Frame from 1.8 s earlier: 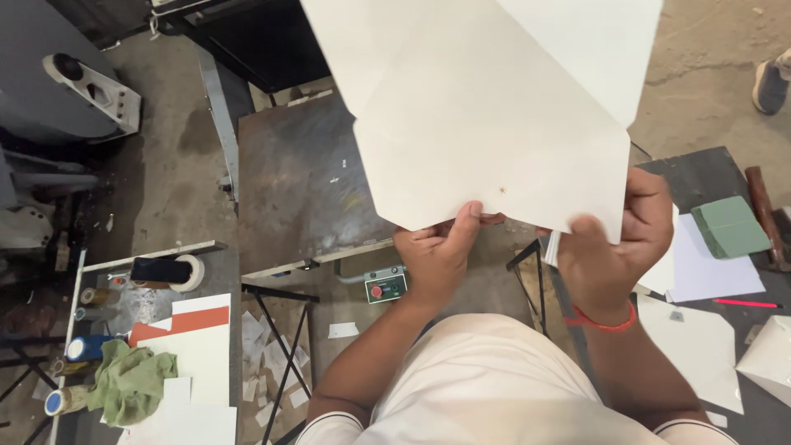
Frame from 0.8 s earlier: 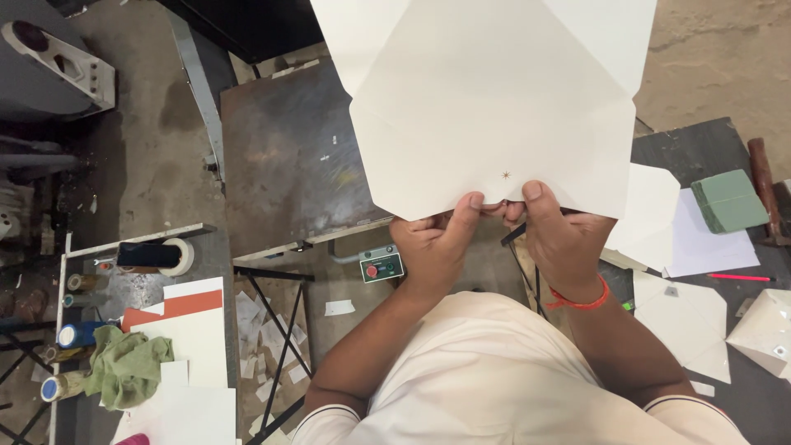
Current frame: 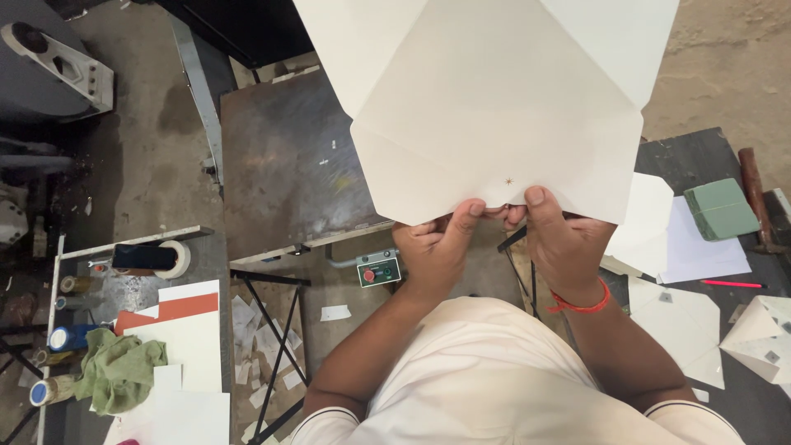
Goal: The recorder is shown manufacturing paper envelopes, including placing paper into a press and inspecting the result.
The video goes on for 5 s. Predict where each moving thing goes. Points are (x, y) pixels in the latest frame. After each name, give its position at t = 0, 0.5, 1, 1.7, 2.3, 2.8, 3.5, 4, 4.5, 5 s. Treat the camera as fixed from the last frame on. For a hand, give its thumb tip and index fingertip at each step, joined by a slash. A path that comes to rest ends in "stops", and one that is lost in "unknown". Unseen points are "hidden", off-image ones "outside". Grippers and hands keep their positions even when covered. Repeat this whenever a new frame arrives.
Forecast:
white die-cut envelope blank: (494, 93) (494, 95) (482, 101) (428, 180) (622, 194) (626, 213) (660, 230) (648, 225) stops
piece of clear tape: hidden hidden hidden hidden hidden hidden (700, 422) (673, 419) (656, 418) hidden
left hand: (476, 204)/(479, 196) (474, 202)/(482, 195) (471, 205)/(477, 196) (409, 235)/(414, 244) (575, 226)/(574, 231) (587, 237)/(584, 250) (600, 234)/(597, 237) (626, 318)/(620, 317) (488, 297)/(489, 303) (470, 297)/(469, 301)
right hand: (536, 187)/(531, 186) (537, 187)/(532, 185) (524, 191)/(519, 191) (542, 316)/(541, 318) (682, 435)/(672, 430) (682, 419)/(672, 417) (696, 427)/(685, 424) (676, 421)/(671, 421) (660, 419)/(659, 420) (649, 440)/(646, 436)

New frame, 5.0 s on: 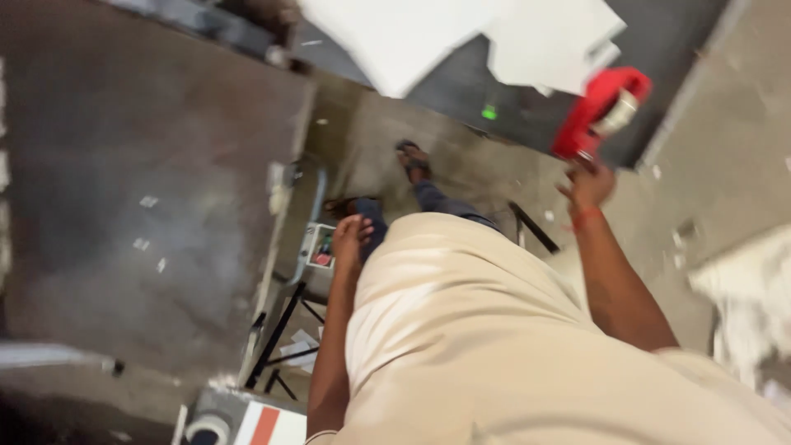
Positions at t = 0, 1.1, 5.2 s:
left hand: (354, 219)/(358, 218) (177, 280)/(176, 276) unknown
right hand: (580, 166)/(577, 162) (137, 267)/(179, 263) unknown

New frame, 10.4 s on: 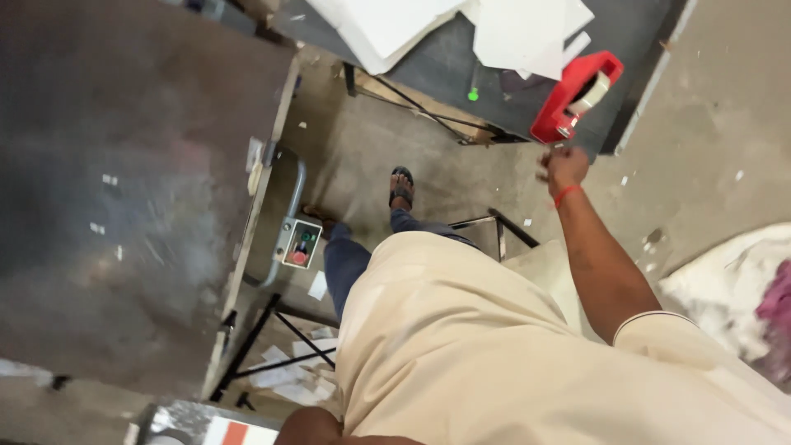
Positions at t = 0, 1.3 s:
piece of clear tape: (556, 147) (202, 256)
left hand: outside (208, 269)/(209, 269)
right hand: (553, 150)/(553, 151) (207, 256)/(205, 244)

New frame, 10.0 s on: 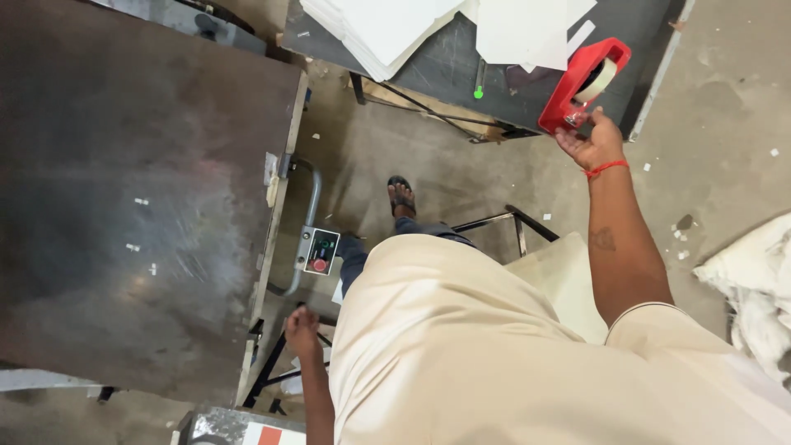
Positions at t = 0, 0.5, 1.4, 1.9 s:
piece of clear tape: hidden (590, 104) (588, 126) (373, 201)
left hand: (305, 305)/(308, 308) (335, 312)/(337, 313) (335, 301)/(337, 298) (301, 281)/(311, 275)
right hand: (599, 106)/(583, 114) (597, 106)/(587, 110) (585, 125)/(587, 122) (377, 202)/(374, 198)

